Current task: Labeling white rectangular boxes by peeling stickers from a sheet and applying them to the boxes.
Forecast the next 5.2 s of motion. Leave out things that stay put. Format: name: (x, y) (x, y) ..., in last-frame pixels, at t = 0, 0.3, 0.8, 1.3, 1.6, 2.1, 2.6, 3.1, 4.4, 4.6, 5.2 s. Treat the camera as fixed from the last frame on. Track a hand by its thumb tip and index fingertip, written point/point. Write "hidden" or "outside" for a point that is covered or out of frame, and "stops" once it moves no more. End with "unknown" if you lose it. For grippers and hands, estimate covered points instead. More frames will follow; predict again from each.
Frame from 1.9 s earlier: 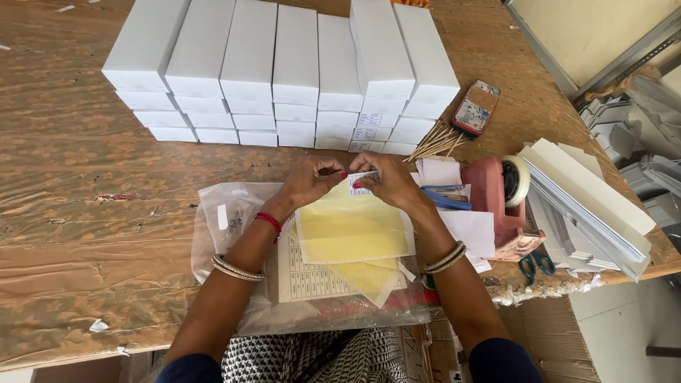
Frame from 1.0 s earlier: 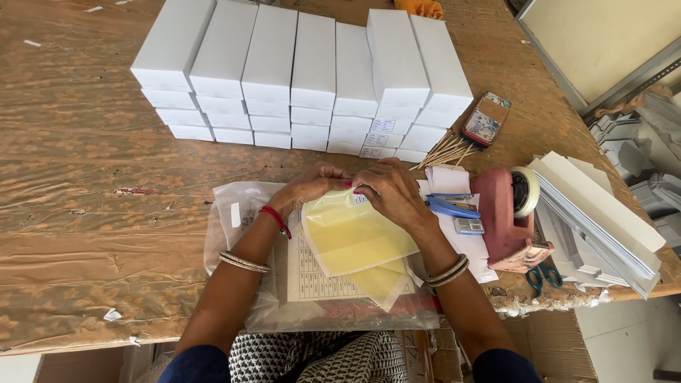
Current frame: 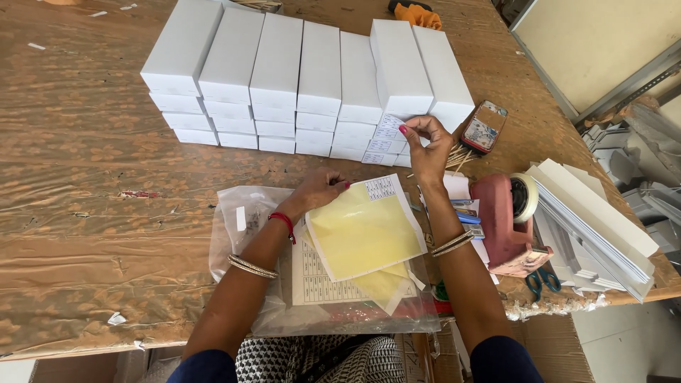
large yellow sticker backing sheet: (365, 228) (366, 229) (366, 228) (365, 229) (365, 225) (360, 232) (352, 239) (352, 243) (355, 224) stops
small white printed label: (375, 190) (375, 191) (375, 191) (374, 191) (376, 186) (367, 192) (365, 193) (361, 197) (398, 106) stops
small white printed label: (388, 186) (388, 188) (388, 188) (388, 188) (390, 183) (382, 188) hidden hidden (365, 179) stops
left hand: (347, 185)/(342, 193) (348, 185)/(341, 194) (348, 186)/(341, 194) (348, 185)/(345, 191) (348, 181)/(346, 188) (355, 181)/(355, 179) (356, 190)/(355, 193) (353, 187)/(349, 194) (340, 176)/(334, 177) stops
right hand: (402, 127)/(406, 126) (403, 124)/(407, 124) (405, 119)/(408, 117) (401, 121)/(389, 126) (395, 146)/(386, 148) (372, 190)/(372, 170) (363, 197)/(363, 177) (364, 196)/(361, 194) (410, 106)/(415, 106) (410, 105)/(415, 105) (408, 98)/(411, 86)

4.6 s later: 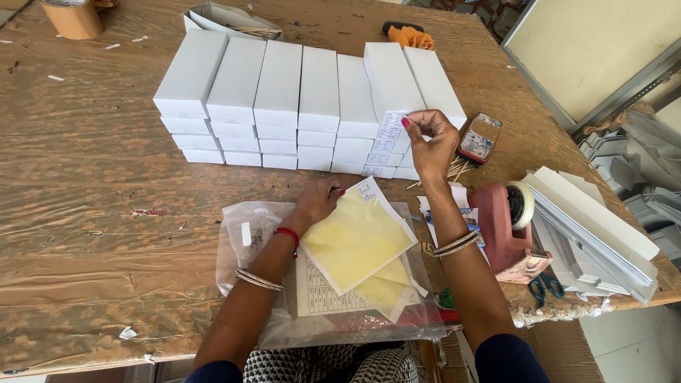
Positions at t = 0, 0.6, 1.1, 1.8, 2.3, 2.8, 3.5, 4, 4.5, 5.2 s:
large yellow sticker backing sheet: (358, 236) (358, 236) (362, 232) (359, 245) (356, 251) (354, 256) (351, 255) (356, 244) stops
small white printed label: (366, 193) (369, 192) (378, 184) (377, 187) (376, 195) (374, 197) (366, 200) (374, 194) (449, 124) (441, 121)
left hand: (342, 190)/(336, 191) (342, 190)/(337, 191) (347, 185)/(345, 187) (356, 188)/(357, 188) (359, 203)/(359, 207) (358, 206)/(360, 211) (358, 204)/(361, 209) (348, 194)/(342, 195) (341, 196)/(339, 192) (340, 197)/(337, 194)
right hand: (405, 119)/(410, 119) (403, 113)/(404, 101) (402, 151)/(405, 131) (367, 198)/(370, 182) (365, 206)/(366, 186) (367, 206)/(363, 189) (365, 209)/(359, 203) (380, 200)/(379, 199) (450, 130)/(457, 130) (440, 127)/(447, 129)

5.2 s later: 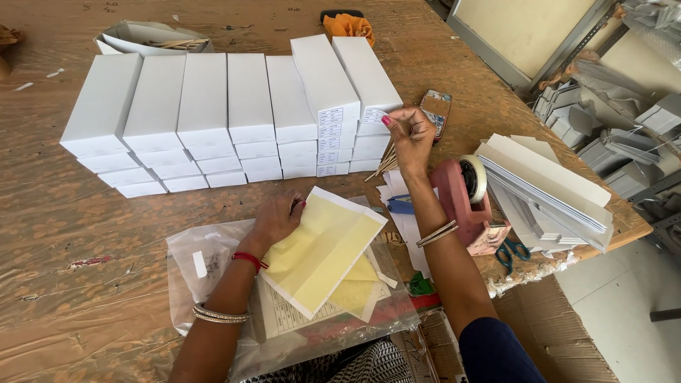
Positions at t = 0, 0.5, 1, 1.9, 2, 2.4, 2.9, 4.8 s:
large yellow sticker backing sheet: (322, 252) (321, 253) (319, 252) (339, 254) (352, 267) (447, 361) hidden hidden
torn yellow sticker backing sheet: (358, 290) (358, 290) (358, 290) (358, 290) (358, 290) (358, 290) (358, 290) (347, 255)
clear plastic bag: (289, 294) (289, 294) (289, 294) (289, 294) (289, 294) (289, 294) (299, 278) (298, 264)
left hand: (300, 205)/(298, 202) (300, 205)/(298, 201) (300, 205)/(298, 201) (319, 198)/(319, 198) (329, 203)/(331, 204) (224, 222)/(230, 217) (223, 300)/(221, 291) (308, 267)/(301, 225)
right hand: (385, 118)/(391, 118) (383, 113)/(388, 113) (397, 106)/(401, 100) (373, 187)/(378, 155) (378, 220)/(380, 201) (479, 331)/(463, 325) outside outside

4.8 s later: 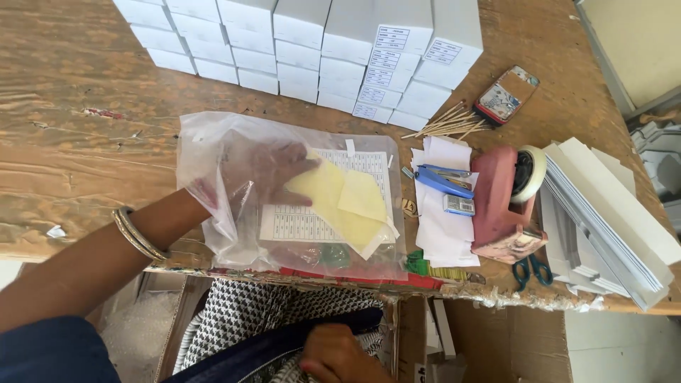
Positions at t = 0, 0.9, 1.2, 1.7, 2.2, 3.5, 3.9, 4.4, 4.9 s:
torn yellow sticker backing sheet: (343, 200) (264, 207) (13, 197) (79, 178) (320, 79) (255, 107) (268, 127) (297, 123) (301, 147)
clear plastic bag: (295, 196) (270, 209) (270, 213) (260, 235) stops
full sheet of printed labels: (325, 202) (309, 211) (309, 209) (298, 221) stops
small white printed label: hidden hidden hidden hidden hidden hidden (362, 152) (362, 122) (347, 122)
left hand: (302, 201)/(311, 159) (264, 179)/(266, 171) (44, 171)/(35, 171) (172, 128)/(178, 126) (245, 56)/(297, 67) (274, 134)/(281, 125) (277, 154)/(284, 141) (251, 103)/(214, 51) (316, 146)/(315, 142)
right hand: (305, 350)/(314, 343) (319, 276)/(311, 266) (326, 253)/(321, 244) (220, 154)/(213, 75) (387, 93)/(384, 88) (340, 153)/(337, 125) (327, 156)/(334, 146) (350, 135)/(349, 126) (343, 142)/(347, 127)

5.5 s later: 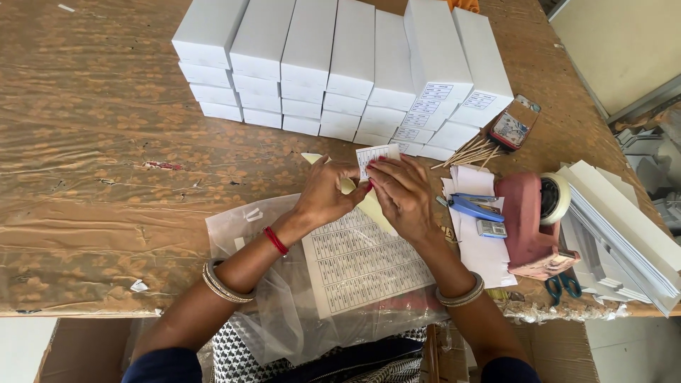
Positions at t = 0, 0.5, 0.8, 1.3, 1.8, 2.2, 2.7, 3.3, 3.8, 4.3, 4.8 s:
torn yellow sticker backing sheet: (365, 199) (366, 205) (363, 203) (365, 212) (363, 216) (363, 215) (351, 214) (358, 227) (350, 213) stops
small white printed label: (387, 156) (374, 171) (377, 166) (378, 175) (372, 177) (381, 187) (384, 173) (375, 203) (472, 123) (473, 117) (471, 116)
left hand: (366, 188)/(369, 181) (364, 192)/(366, 191) (364, 189)/(367, 184) (366, 195)/(366, 194) (360, 195)/(365, 189) (359, 198)/(363, 190) (345, 199)/(356, 182) (355, 208)/(366, 192) (351, 197)/(362, 185) stops
right hand: (370, 180)/(368, 169) (370, 184)/(371, 176) (370, 184)/(372, 175) (373, 185)/(375, 178) (370, 192)/(371, 181) (374, 187)/(376, 181) (398, 172)/(396, 172) (368, 199)/(368, 186) (468, 133)/(470, 133) (472, 124)/(474, 124) (470, 124)/(473, 122)

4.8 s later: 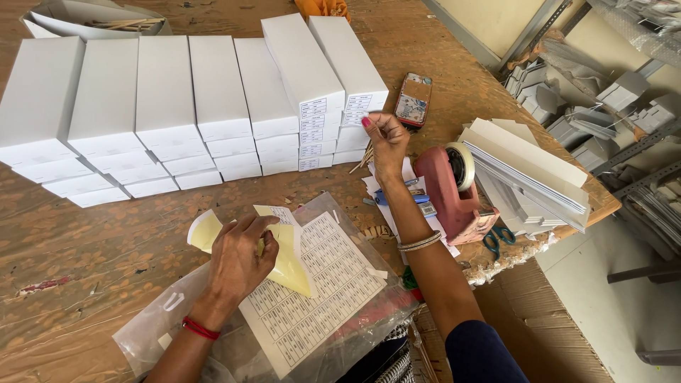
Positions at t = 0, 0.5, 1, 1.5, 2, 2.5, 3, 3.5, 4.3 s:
torn yellow sticker backing sheet: (278, 252) (279, 256) (277, 251) (277, 240) (280, 250) (266, 259) (271, 258) (273, 266) (274, 267)
left hand: (267, 240)/(274, 221) (267, 240)/(273, 223) (266, 236)/(276, 218) (274, 227)/(264, 188) (274, 227)/(251, 177) (275, 230)/(253, 179) (270, 226)/(253, 201) (271, 229)/(261, 200) (274, 233)/(266, 210)
right hand: (365, 121)/(367, 118) (363, 114)/(379, 117) (366, 120)/(382, 115) (287, 211)/(290, 187) (281, 222)/(279, 210) (282, 223)/(277, 213) (283, 226)/(280, 214) stops

